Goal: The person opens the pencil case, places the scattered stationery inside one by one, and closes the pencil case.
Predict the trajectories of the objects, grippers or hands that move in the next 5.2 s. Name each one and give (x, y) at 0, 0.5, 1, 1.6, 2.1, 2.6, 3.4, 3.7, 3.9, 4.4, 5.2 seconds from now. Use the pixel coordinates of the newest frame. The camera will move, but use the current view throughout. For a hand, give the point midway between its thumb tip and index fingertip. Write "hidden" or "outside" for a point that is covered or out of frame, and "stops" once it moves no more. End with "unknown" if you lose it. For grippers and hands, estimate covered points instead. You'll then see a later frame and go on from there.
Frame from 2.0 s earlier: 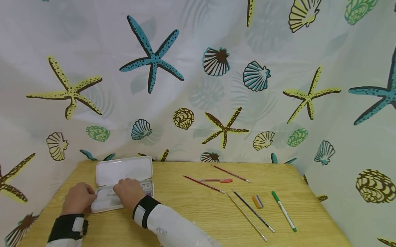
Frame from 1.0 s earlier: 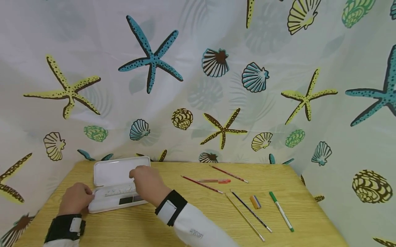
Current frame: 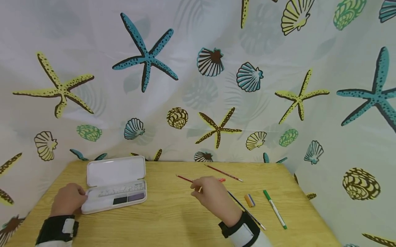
yellow pencil: (238, 215) (238, 215) (238, 215) (238, 215) (238, 215) (239, 215) (238, 212) (232, 205) (222, 198) (200, 189) (157, 189)
right hand: (193, 190) (223, 192) (233, 204) (232, 205) (233, 203) (234, 203) (233, 201) (227, 193) (219, 187) (198, 179) (155, 184)

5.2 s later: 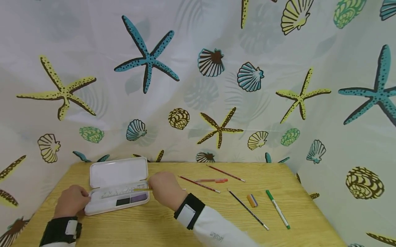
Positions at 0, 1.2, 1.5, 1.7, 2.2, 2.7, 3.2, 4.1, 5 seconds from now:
yellow pencil: (159, 189) (122, 190) (119, 194) (119, 194) (119, 194) hidden hidden hidden hidden
right hand: (157, 185) (123, 189) (122, 191) (122, 191) (123, 192) (122, 194) (120, 198) (120, 201) (128, 196)

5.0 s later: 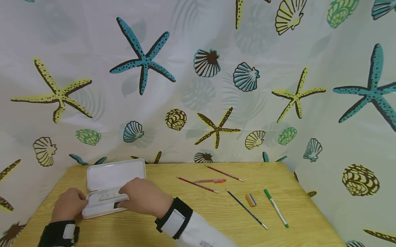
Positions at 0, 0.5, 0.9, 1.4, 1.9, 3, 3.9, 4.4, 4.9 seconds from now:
dark blue pencil: (246, 209) (246, 209) (246, 209) (246, 209) (246, 209) (245, 209) (246, 208) (245, 204) (240, 196)
right hand: (125, 198) (151, 195) (181, 186) (208, 187) (232, 188) (238, 196) (239, 194) (237, 192) (234, 187)

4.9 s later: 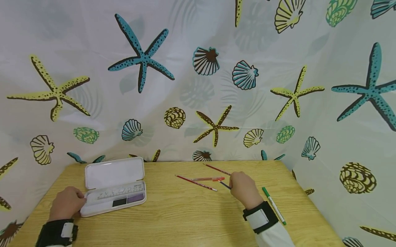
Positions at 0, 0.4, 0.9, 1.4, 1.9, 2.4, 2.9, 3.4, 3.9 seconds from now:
dark blue pencil: (239, 194) (228, 186) (206, 178) (170, 182) (144, 186) (133, 189) (122, 193) (119, 194) (115, 196)
right hand: (232, 185) (221, 179) (197, 172) (165, 177) (141, 183) (129, 189) (119, 193) (117, 193) (114, 195)

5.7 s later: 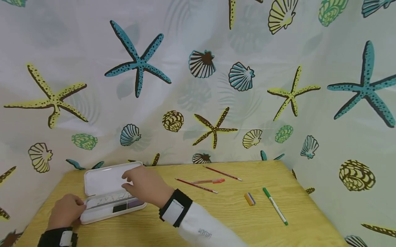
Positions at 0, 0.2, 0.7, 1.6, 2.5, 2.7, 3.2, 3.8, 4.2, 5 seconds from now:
red pencil: (197, 186) (197, 186) (197, 186) (197, 186) (196, 185) (196, 185) (196, 188) (196, 188) (197, 185) (181, 179)
right hand: (129, 180) (142, 174) (176, 163) (197, 176) (198, 182) (198, 183) (197, 181) (198, 182) (199, 179) (184, 174)

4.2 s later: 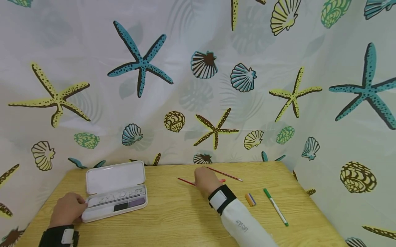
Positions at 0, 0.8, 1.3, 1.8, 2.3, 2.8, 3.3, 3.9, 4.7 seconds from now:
red pencil: (198, 185) (182, 179) (163, 180) (146, 186) (137, 189) (129, 193) (122, 197) (118, 199) (116, 200)
right hand: (200, 179) (185, 174) (169, 175) (153, 180) (144, 185) (135, 191) (128, 193) (124, 195) (122, 199)

